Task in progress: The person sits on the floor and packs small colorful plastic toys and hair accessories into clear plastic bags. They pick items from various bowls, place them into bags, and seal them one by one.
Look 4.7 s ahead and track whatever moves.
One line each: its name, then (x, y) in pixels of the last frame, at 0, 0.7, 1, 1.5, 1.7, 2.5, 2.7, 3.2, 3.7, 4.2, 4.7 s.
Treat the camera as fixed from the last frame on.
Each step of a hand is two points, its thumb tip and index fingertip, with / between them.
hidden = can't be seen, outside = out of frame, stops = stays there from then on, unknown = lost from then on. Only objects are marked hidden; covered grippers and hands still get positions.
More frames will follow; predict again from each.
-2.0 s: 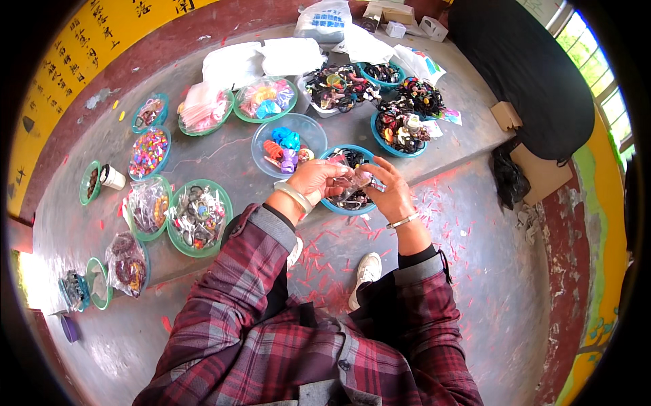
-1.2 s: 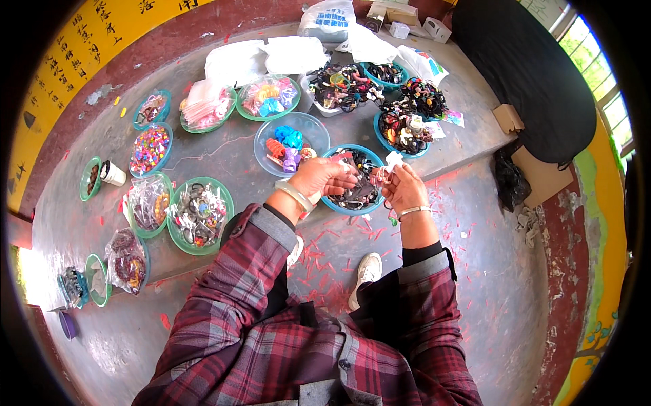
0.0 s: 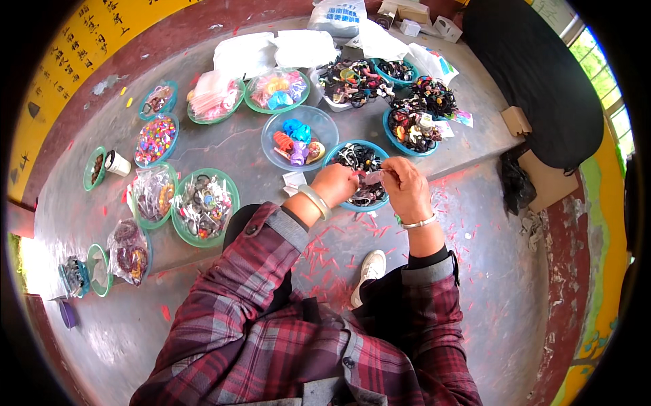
small clear plastic bag: (370, 181) (367, 188) (367, 187) (364, 192) (367, 188) (363, 194) (364, 187) (359, 185) (368, 185) stops
left hand: (355, 181)/(351, 185) (362, 186)/(358, 188) (360, 185)/(358, 187) (363, 185)/(367, 188) (361, 184)/(370, 188) (368, 178)/(376, 187) (360, 168)/(369, 175) (357, 166)/(366, 169) (365, 177)/(376, 174) (364, 171)/(369, 170) (366, 178)/(371, 172)
right hand: (389, 172)/(386, 164) (379, 180)/(380, 177) (381, 177)/(381, 174) (371, 188)/(368, 177) (370, 190)/(370, 179) (376, 186)/(373, 177) (374, 189)/(369, 168) (371, 185)/(371, 177) (383, 173)/(381, 169) (371, 181)/(380, 160) (376, 178)/(376, 170)

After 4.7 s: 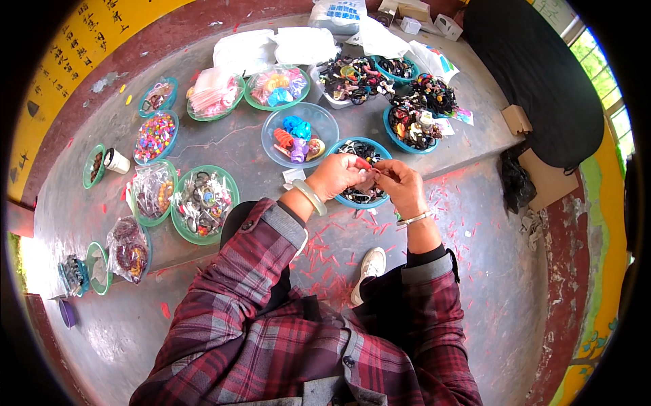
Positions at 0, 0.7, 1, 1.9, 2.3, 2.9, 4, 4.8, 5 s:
left hand: (367, 175)/(372, 169) (370, 174)/(376, 175) (367, 165)/(377, 170) (369, 170)/(379, 172) (362, 161)/(370, 167) (364, 162)/(371, 169) (363, 165)/(372, 170) (369, 171)/(378, 176) (369, 170)/(378, 175)
right hand: (376, 175)/(376, 167) (377, 181)/(378, 173) (381, 180)/(380, 171) (381, 180)/(381, 172) (366, 188)/(366, 176) (369, 191)/(364, 177) (375, 186)/(367, 177) (379, 180)/(380, 166) (380, 182)/(381, 170)

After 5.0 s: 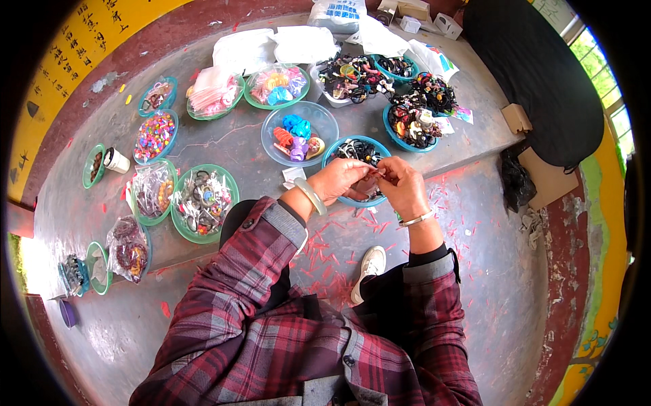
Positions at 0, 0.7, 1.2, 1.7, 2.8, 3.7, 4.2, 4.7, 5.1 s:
small clear plastic bag: (365, 184) (363, 189) (363, 190) (363, 192) (364, 186) (366, 184) (367, 187) (379, 188) (377, 181)
left hand: (368, 168)/(377, 173) (370, 169)/(378, 175) (369, 169)/(378, 176) (371, 171)/(379, 177) (371, 164)/(381, 169) (370, 159)/(379, 170) (374, 163)/(383, 171) (379, 182)/(379, 181) (377, 178)/(377, 177)
right hand: (380, 180)/(380, 168) (376, 184)/(375, 176) (379, 182)/(375, 178) (383, 186)/(373, 180) (379, 180)/(379, 173) (382, 182)/(389, 172) (385, 178)/(387, 176) (408, 166)/(401, 173) (393, 171)/(390, 170)

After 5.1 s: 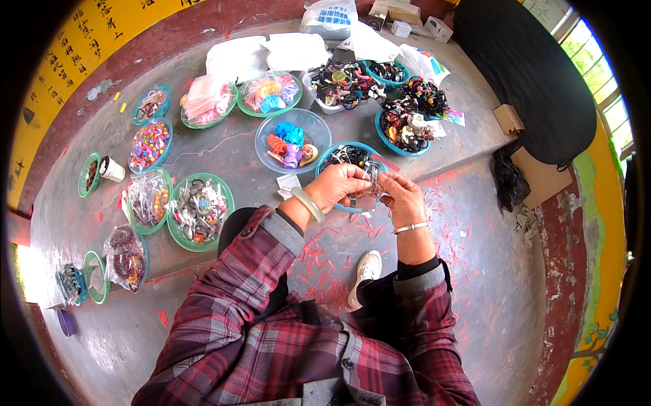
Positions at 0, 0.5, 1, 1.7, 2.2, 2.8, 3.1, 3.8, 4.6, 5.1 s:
small clear plastic bag: (370, 187) (372, 183) (372, 185) (371, 186) (370, 187) (369, 187) (368, 189) (366, 190) (366, 195) (364, 199)
left hand: (370, 183)/(370, 182) (371, 195)/(375, 186) (369, 200)/(376, 189) (370, 179)/(375, 177) (364, 174)/(369, 178) (360, 171)/(367, 174) (358, 170)/(366, 171) (362, 175)/(370, 180) (369, 186)/(373, 189) (370, 193)/(370, 196)
right hand: (385, 176)/(382, 176) (394, 172)/(389, 173) (392, 174)/(388, 174) (387, 174)/(384, 174) (384, 174)/(381, 173) (385, 175)/(381, 173) (387, 175)/(382, 176) (389, 181)/(390, 174) (377, 187)/(377, 184) (374, 192)/(377, 194)

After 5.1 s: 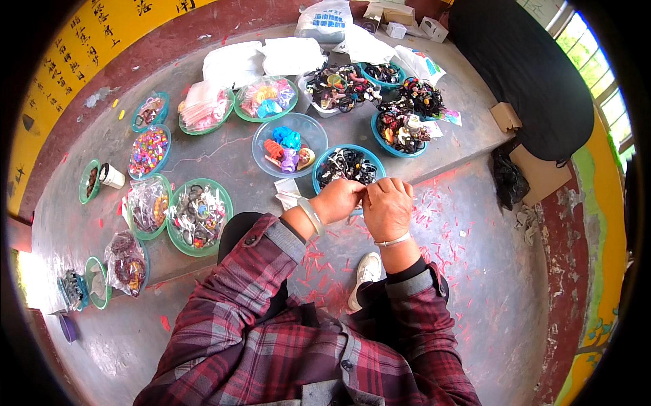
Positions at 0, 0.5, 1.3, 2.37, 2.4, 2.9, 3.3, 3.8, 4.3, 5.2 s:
thin red peel-off strip: hidden hidden hidden hidden hidden (403, 183) (425, 195) (432, 196) (430, 194) hidden
left hand: (366, 195)/(367, 198) (364, 196)/(364, 199) (363, 195)/(365, 199) (365, 191)/(369, 192) (365, 190)/(369, 192) (353, 175)/(359, 180) (350, 173)/(357, 179) (356, 176)/(360, 183) stops
right hand: (369, 194)/(373, 196) (370, 195)/(373, 195) (370, 195)/(373, 197) (378, 186)/(377, 185) (379, 186)/(377, 184) (416, 175)/(414, 174) (429, 187)/(428, 186) (431, 199)/(433, 191) (429, 190)/(432, 195) (437, 198)/(434, 196)

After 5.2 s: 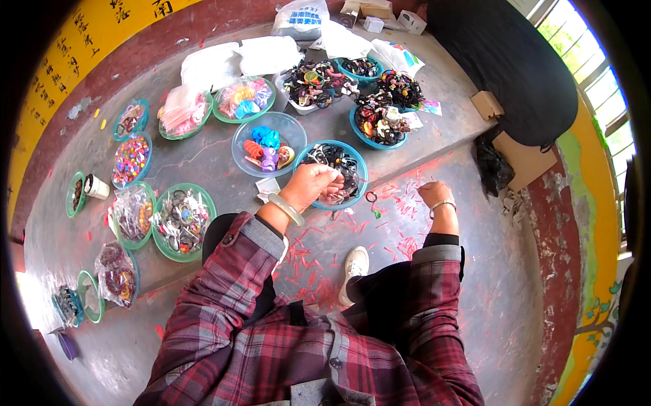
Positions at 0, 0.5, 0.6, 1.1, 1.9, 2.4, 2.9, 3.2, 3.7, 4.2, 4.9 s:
right hand: (419, 187)/(415, 186) (424, 173)/(420, 168) (425, 172)/(423, 170) (427, 175)/(432, 175) (424, 165)/(418, 164) (355, 177)/(355, 173) (357, 178)/(355, 170) (360, 179)/(356, 171) (357, 180)/(353, 175) (357, 181)/(351, 176) (354, 176)/(354, 168)

